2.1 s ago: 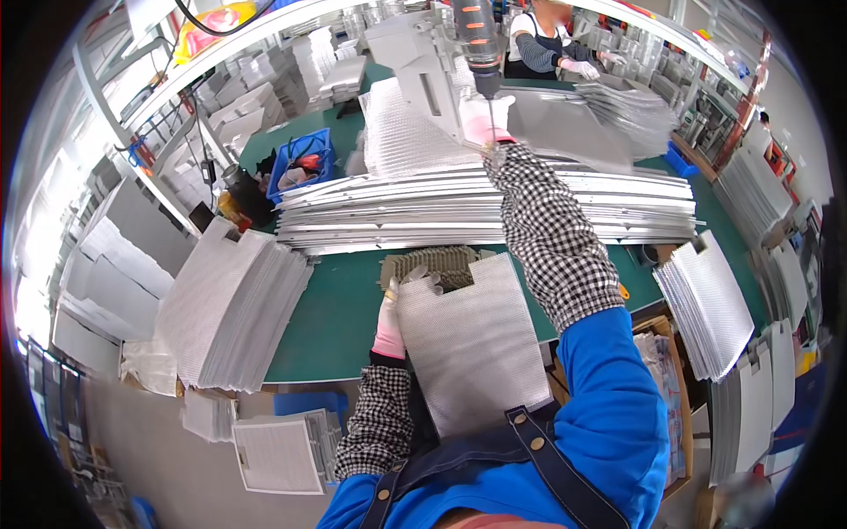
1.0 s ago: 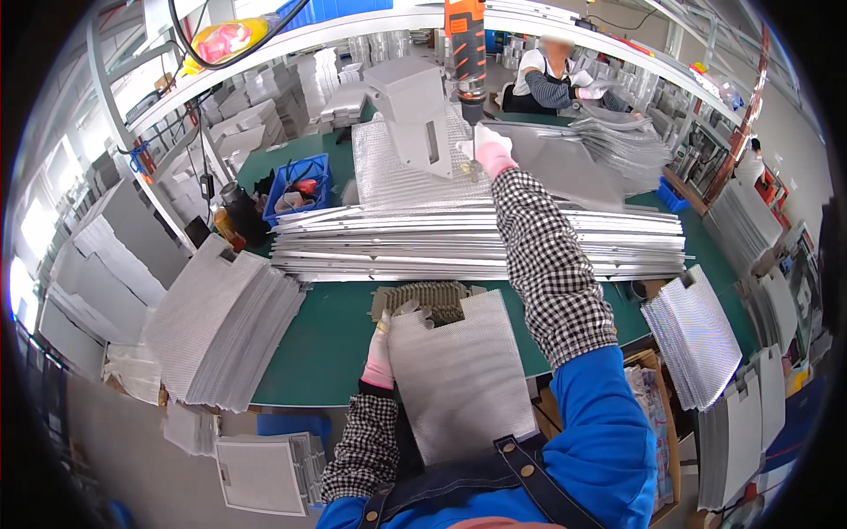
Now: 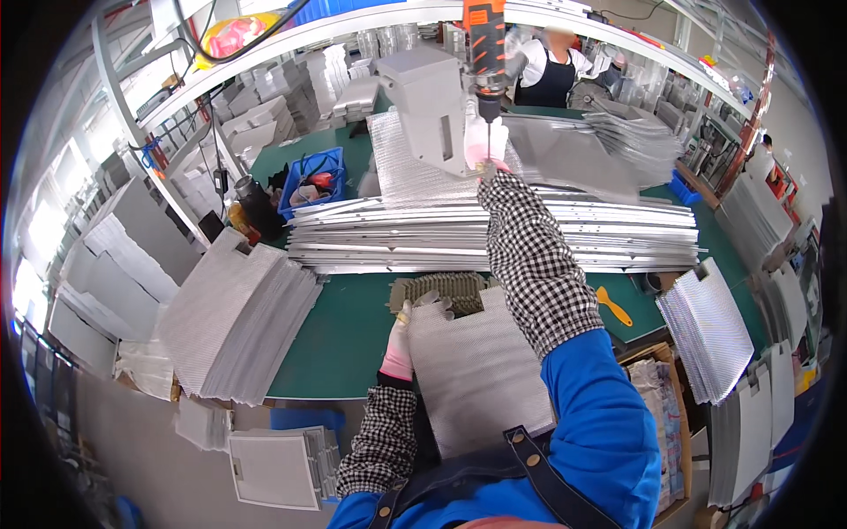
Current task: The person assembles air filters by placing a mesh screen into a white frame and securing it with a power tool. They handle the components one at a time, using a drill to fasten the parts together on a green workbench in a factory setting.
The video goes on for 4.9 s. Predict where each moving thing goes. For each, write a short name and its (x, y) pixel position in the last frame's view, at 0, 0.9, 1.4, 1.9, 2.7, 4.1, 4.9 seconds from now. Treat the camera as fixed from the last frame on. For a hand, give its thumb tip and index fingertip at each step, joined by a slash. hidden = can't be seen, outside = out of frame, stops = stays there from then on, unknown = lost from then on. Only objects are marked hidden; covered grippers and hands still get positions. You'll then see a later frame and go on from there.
layered metal mesh filter panel: (479, 374) (478, 373) (482, 372) (476, 374) (474, 384) (470, 377) (470, 390)
thin metal mesh sheet: (423, 172) (448, 140) (488, 122) (548, 330) (482, 376) hidden hidden
thin metal mesh sheet: hidden hidden hidden hidden hidden (631, 193) (479, 382)
left hand: (403, 300)/(435, 295) (401, 303)/(431, 295) (403, 298)/(434, 291) (392, 299)/(428, 292) (391, 301)/(434, 292) (375, 303)/(419, 296) (385, 302)/(423, 294)
right hand: (468, 123)/(473, 113) (507, 88)/(508, 86) (521, 87)/(522, 73) (600, 305)/(598, 293) (530, 351)/(524, 341) (665, 230)/(664, 217) (536, 369)/(527, 358)

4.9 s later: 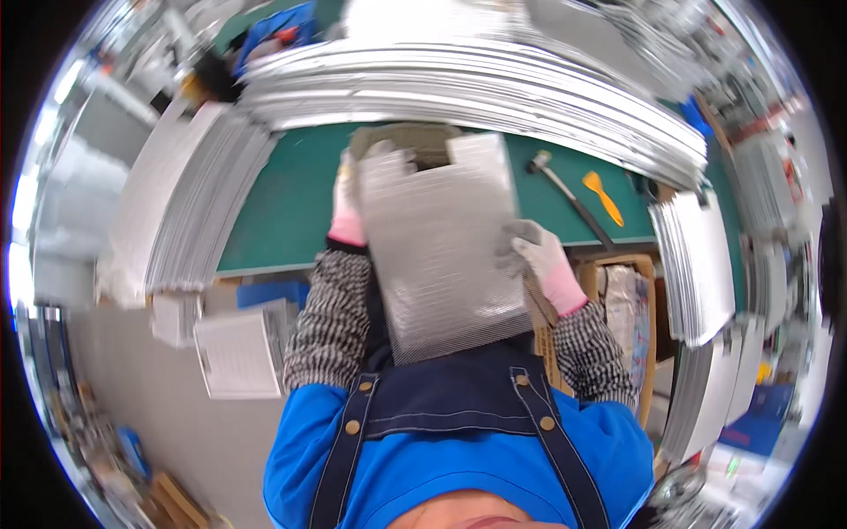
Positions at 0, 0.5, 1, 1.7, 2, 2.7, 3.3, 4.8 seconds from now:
layered metal mesh filter panel: (437, 258) (430, 226) (438, 232) (426, 228) (437, 231) (440, 238) (442, 244) (463, 272)
thin metal mesh sheet: (704, 264) (711, 256) (695, 249) (686, 239) (680, 241) (463, 228) (451, 244) hidden
left hand: (342, 151)/(387, 142) (329, 147)/(361, 144) (337, 149)/(373, 140) (319, 159)/(358, 138) (334, 152)/(375, 136) (326, 155)/(378, 146) (325, 154)/(381, 145) (356, 265)/(413, 213)
right hand: (514, 242)/(505, 228) (690, 242)/(708, 228) (716, 290)/(735, 297) (666, 250)/(691, 223) (678, 252)/(693, 228) (538, 213)/(537, 188) (518, 217)/(511, 199) (465, 171)/(463, 126)

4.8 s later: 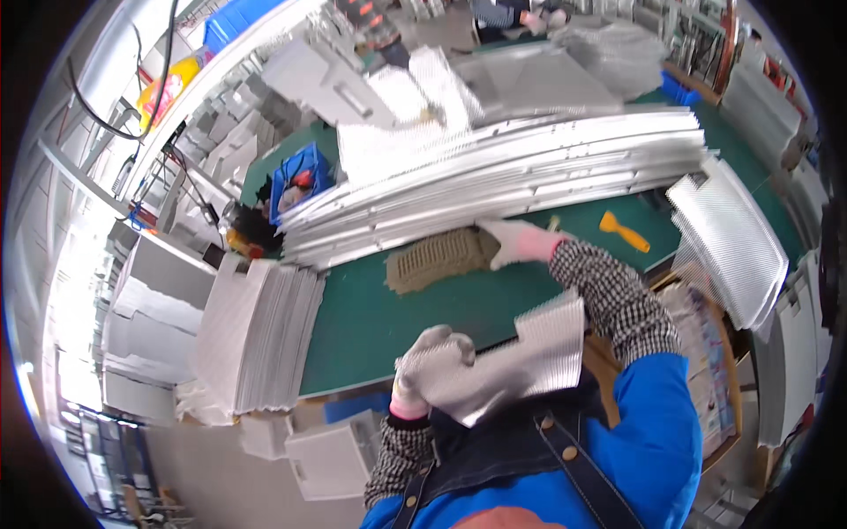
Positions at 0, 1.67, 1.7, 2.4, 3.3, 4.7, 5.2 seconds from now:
layered metal mesh filter panel: (500, 366) (501, 354) (502, 355) (499, 351) (506, 346) (490, 342) (479, 354)
olive plastic handle plate: (484, 246) (472, 283) (472, 283) (476, 288) (482, 286) (482, 284) (471, 311)
white aluminum frame strip: hidden hidden hidden hidden hidden (495, 171) (412, 318)
left hand: (404, 383)/(446, 326) (462, 312)/(444, 301) (464, 311)/(445, 303) (445, 302)/(444, 281) (462, 313)/(450, 282) (417, 295)/(430, 290) (425, 322)/(421, 314)
right hand: (494, 264)/(480, 222) (486, 276)/(482, 272) (487, 275)/(483, 271) (518, 281)/(495, 261) (514, 279)/(503, 261) (640, 184)/(638, 177) (441, 309)/(429, 298)

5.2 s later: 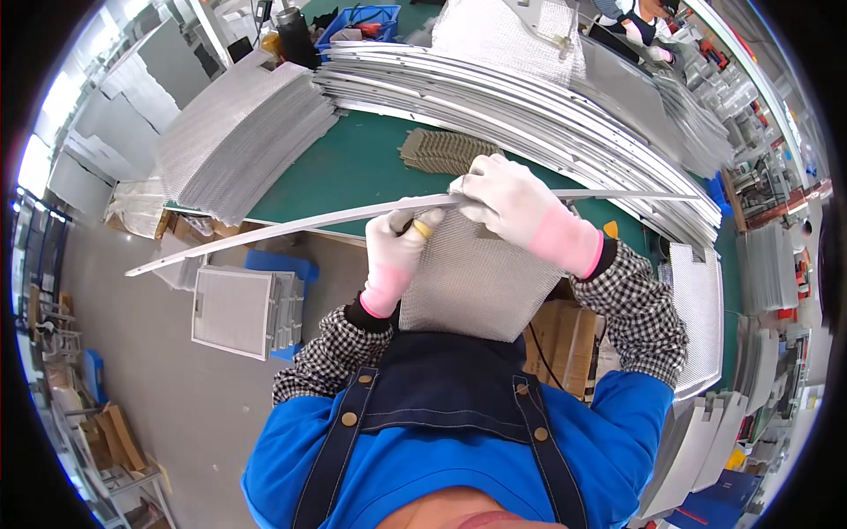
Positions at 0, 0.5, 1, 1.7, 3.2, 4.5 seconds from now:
layered metal mesh filter panel: (474, 275) (478, 279) (484, 277) (459, 270) (452, 253) (516, 99)
olive plastic handle plate: (491, 230) (494, 242) (506, 243) (487, 233) (429, 192) hidden
white aluminum frame strip: (430, 202) (445, 216) (483, 222) (453, 213) (436, 169) hidden
left hand: (441, 213)/(438, 203) (453, 229)/(451, 201) (442, 237)/(437, 212) (423, 226)/(420, 196) (363, 193)/(363, 183) (219, 120)/(243, 83)
right hand: (468, 210)/(462, 193) (480, 233)/(473, 213) (542, 237)/(539, 223) (584, 232)/(581, 222) (522, 278)/(524, 264) (694, 138)/(698, 88)

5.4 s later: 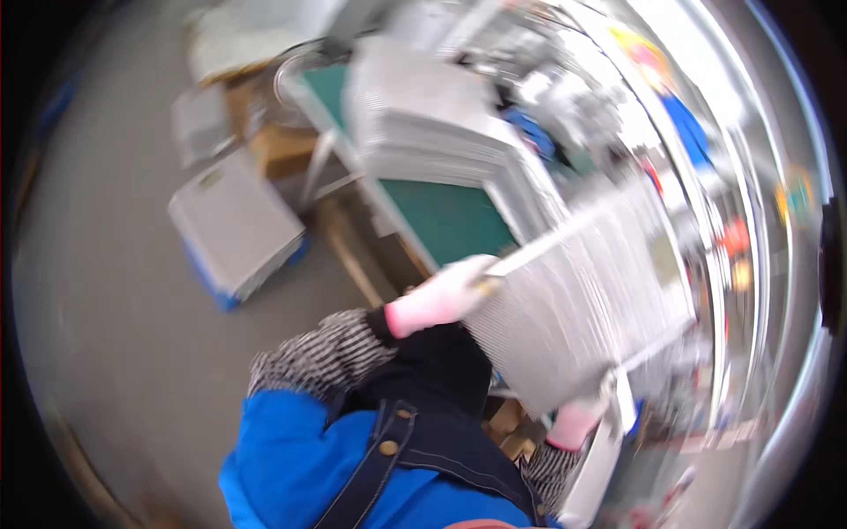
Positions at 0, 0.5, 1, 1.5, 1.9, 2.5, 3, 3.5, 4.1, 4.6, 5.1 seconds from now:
layered metal mesh filter panel: (582, 298) (599, 307) (635, 301) (503, 384) (513, 403) (494, 391) (494, 398) (489, 387) (483, 388) (496, 394) (440, 371)
olive plastic handle plate: (664, 258) (670, 281) (704, 273) (481, 327) (476, 366) (448, 348) (447, 360) (445, 350) hidden hidden hidden
white aluminum frame strip: (678, 251) (686, 273) (622, 221) (483, 309) (462, 365) (439, 342) (438, 359) (435, 355) (469, 274) (446, 361) (362, 380)
left hand: (497, 285)/(498, 268) (487, 281)/(478, 269) (536, 288)/(526, 258) (313, 291)/(312, 301) (530, 338)/(555, 333) (510, 342)/(511, 328) (515, 355)/(520, 344) (527, 370)/(522, 358) (535, 378)/(536, 368) (541, 388)/(534, 377) (484, 325)/(472, 316)
right hand: (609, 376)/(610, 361) (602, 377)/(602, 365) (650, 370)/(645, 360) (546, 383)/(539, 374) (546, 384)/(539, 374) (532, 365)/(524, 355) (543, 387)/(537, 378) (541, 383)/(535, 378) (545, 398)/(543, 390) (555, 395)/(546, 405) (488, 468)/(490, 448)

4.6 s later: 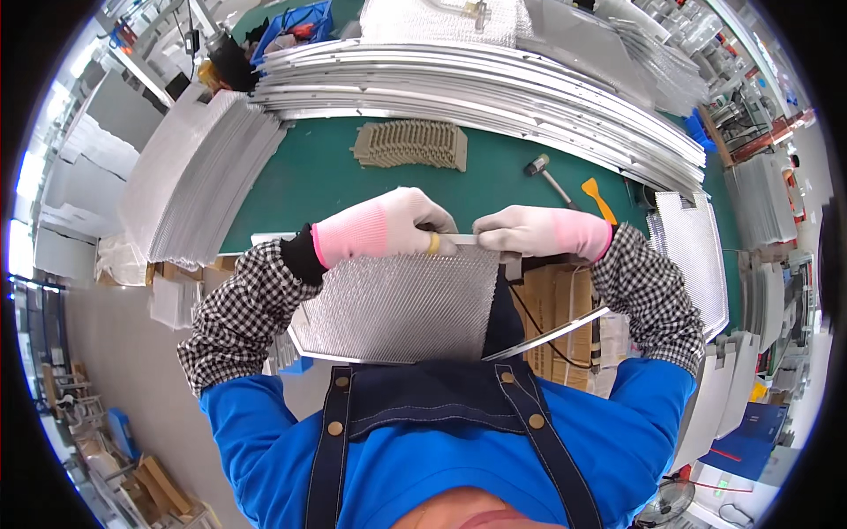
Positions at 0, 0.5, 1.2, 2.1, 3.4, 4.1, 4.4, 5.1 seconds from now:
layered metal mesh filter panel: (397, 304) (366, 309) (470, 190) (423, 257) (487, 283) (447, 277) (453, 279) (412, 179)
olive plastic handle plate: hidden hidden (467, 272) (444, 334) hidden (447, 336) (451, 336) (564, 207)
white aluminum frame strip: (294, 339) (301, 377) (461, 283) (448, 343) (527, 285) (520, 300) (523, 303) (574, 217)
left hand: (447, 254)/(445, 240) (360, 238)/(355, 236) (340, 140)/(360, 154) (389, 189)/(380, 175) (441, 275)/(458, 244) (386, 214)/(386, 209) (372, 204)/(385, 209) (185, 49)/(274, 12)
right hand: (480, 242)/(491, 253) (510, 347)/(501, 322) (594, 156)/(591, 130) (482, 169)/(470, 152) (517, 256)/(469, 244) (416, 225)/(421, 201) (421, 255)/(420, 208) (516, 132)/(525, 95)

